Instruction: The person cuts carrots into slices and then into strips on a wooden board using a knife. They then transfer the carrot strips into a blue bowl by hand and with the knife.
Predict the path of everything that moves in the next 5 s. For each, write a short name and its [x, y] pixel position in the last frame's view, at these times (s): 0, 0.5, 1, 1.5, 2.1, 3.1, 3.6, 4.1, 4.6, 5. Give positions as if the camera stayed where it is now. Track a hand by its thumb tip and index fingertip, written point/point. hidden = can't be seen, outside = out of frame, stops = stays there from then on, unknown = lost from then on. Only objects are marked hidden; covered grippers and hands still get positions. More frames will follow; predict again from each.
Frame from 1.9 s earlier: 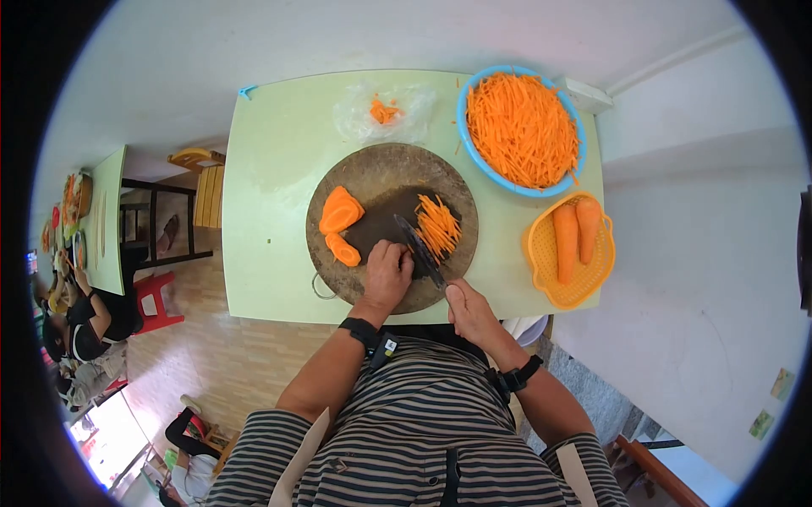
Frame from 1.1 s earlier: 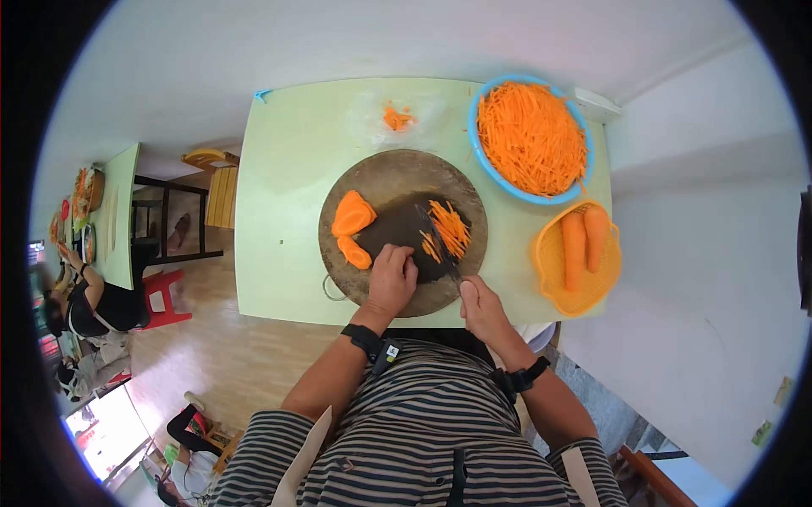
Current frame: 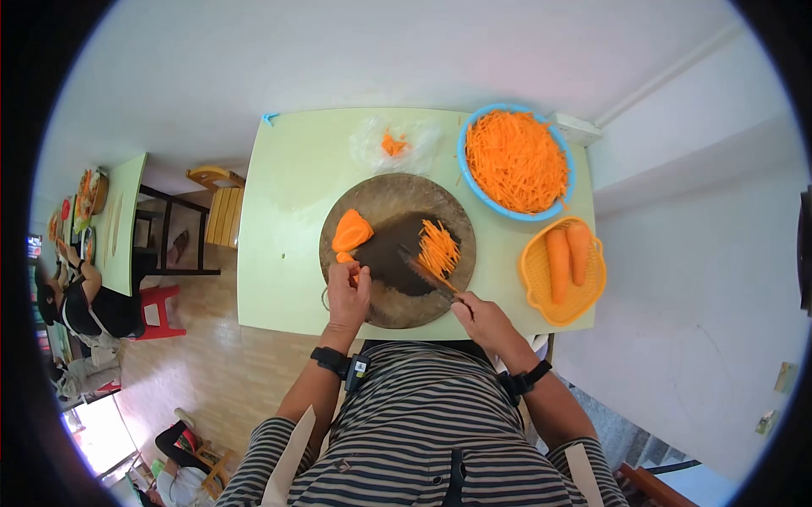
cleaver with patterned blade: [433, 278] [439, 281] [441, 273] [494, 219] [528, 188] [527, 206] [498, 231] [487, 247] [452, 255] [476, 251]
left hand: [365, 270]/[355, 266] [435, 298]/[434, 285] [450, 310]/[450, 285] [506, 252]/[510, 231] [538, 202]/[540, 190] [523, 126]/[523, 124] [427, 224]/[451, 238] [395, 232]/[405, 235] [446, 277]/[417, 239] [446, 264]/[416, 230]
right hand: [456, 305]/[458, 302] [458, 320]/[471, 309] [461, 316]/[476, 304] [508, 263]/[523, 254] [541, 227]/[554, 221] [542, 243]/[550, 238] [530, 250]/[505, 263] [504, 274]/[492, 281] [473, 287]/[480, 275] [496, 276]/[486, 284]

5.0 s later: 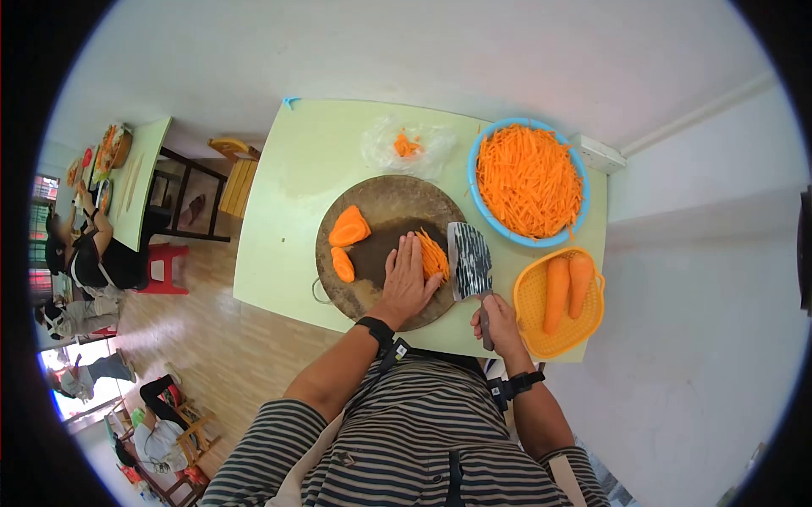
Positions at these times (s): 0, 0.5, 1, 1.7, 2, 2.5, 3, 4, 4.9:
cleaver with patterned blade: [471, 267] [466, 271] [443, 276] [542, 238] [567, 220] [580, 218] [594, 217] [588, 212] [599, 229]
small pile of carrot strips: [433, 257] [435, 257] [432, 266] [526, 200] [555, 181] hidden hidden hidden hidden
left hand: [438, 275]/[413, 236] [446, 270]/[421, 233] [445, 267]/[423, 234] [545, 222]/[548, 190] [568, 191]/[569, 164] [559, 180]/[557, 158] [561, 195]/[565, 169] [554, 215]/[566, 189] [543, 233]/[555, 186]
right hand: [486, 297]/[475, 303] [482, 297]/[470, 307] [451, 302]/[445, 318] [542, 273]/[523, 288] [569, 250]/[552, 263] [579, 255]/[567, 267] [590, 254]/[578, 263] [579, 251]/[574, 259] [590, 267]/[584, 275]

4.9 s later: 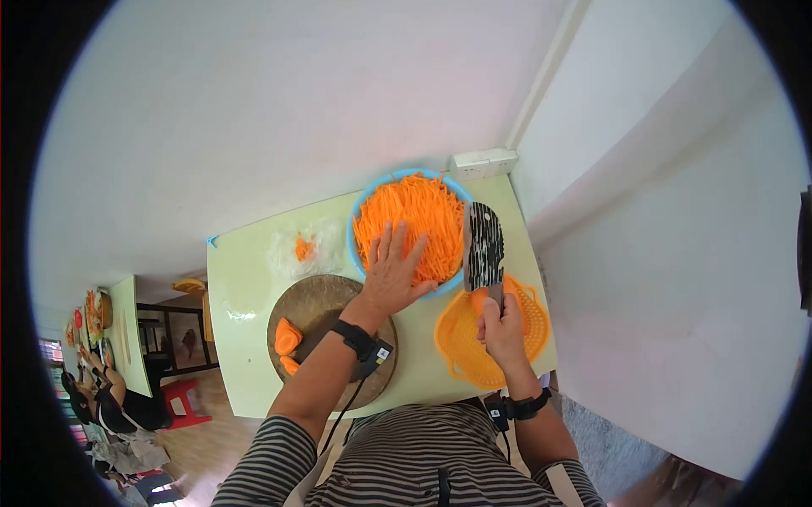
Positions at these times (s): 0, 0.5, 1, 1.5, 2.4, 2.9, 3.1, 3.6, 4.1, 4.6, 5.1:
cleaver with patterned blade: [485, 255] [485, 265] [485, 274] [480, 275] [479, 280] [478, 284] [477, 284] [471, 286] [403, 320] [371, 362] [368, 379]
left hand: [433, 283]/[422, 235] [428, 284]/[423, 234] [433, 281]/[421, 235] [430, 285]/[420, 256] [409, 245]/[414, 242] [401, 233]/[398, 224] [392, 227]/[395, 217] [364, 248]/[366, 243] [312, 366]/[303, 361] [304, 371]/[287, 361] [294, 365]/[285, 349]
right hand: [488, 298]/[488, 306] [486, 311]/[486, 317] [486, 321]/[485, 322] [482, 321]/[479, 327] [481, 326]/[481, 331] [479, 330]/[478, 333] [479, 332]/[478, 334] [473, 334]/[474, 336] [422, 364]/[425, 364] [395, 396]/[405, 392] [389, 413]/[403, 407]

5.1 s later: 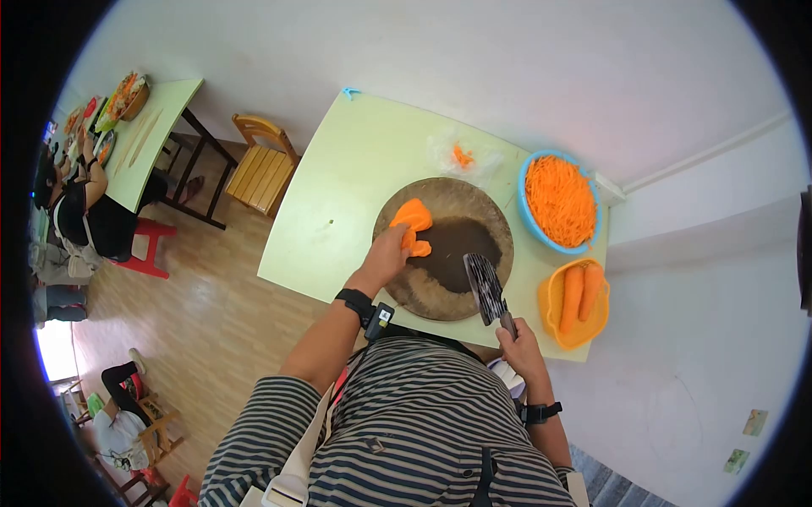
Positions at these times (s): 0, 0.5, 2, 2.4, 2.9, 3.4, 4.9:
cleaver with patterned blade: [487, 293] [484, 296] [506, 293] [508, 289] [505, 282] [503, 283] [497, 277]
small oval carrot slice: [420, 248] [420, 248] [473, 246] [496, 236] [504, 227] stops
small oval carrot slice: hidden hidden hidden hidden [447, 242] [441, 247] [424, 251]
left hand: [407, 248]/[408, 228] [389, 261]/[385, 246] [448, 259]/[446, 264] [463, 257]/[461, 259] [452, 250]/[445, 253] [436, 246]/[434, 253] [427, 258]/[418, 252]
right hand: [499, 331]/[504, 332] [496, 333]/[499, 336] [516, 326]/[518, 328] [519, 324]/[522, 326] [516, 318]/[519, 321] [513, 318]/[515, 319] [509, 312]/[511, 313]

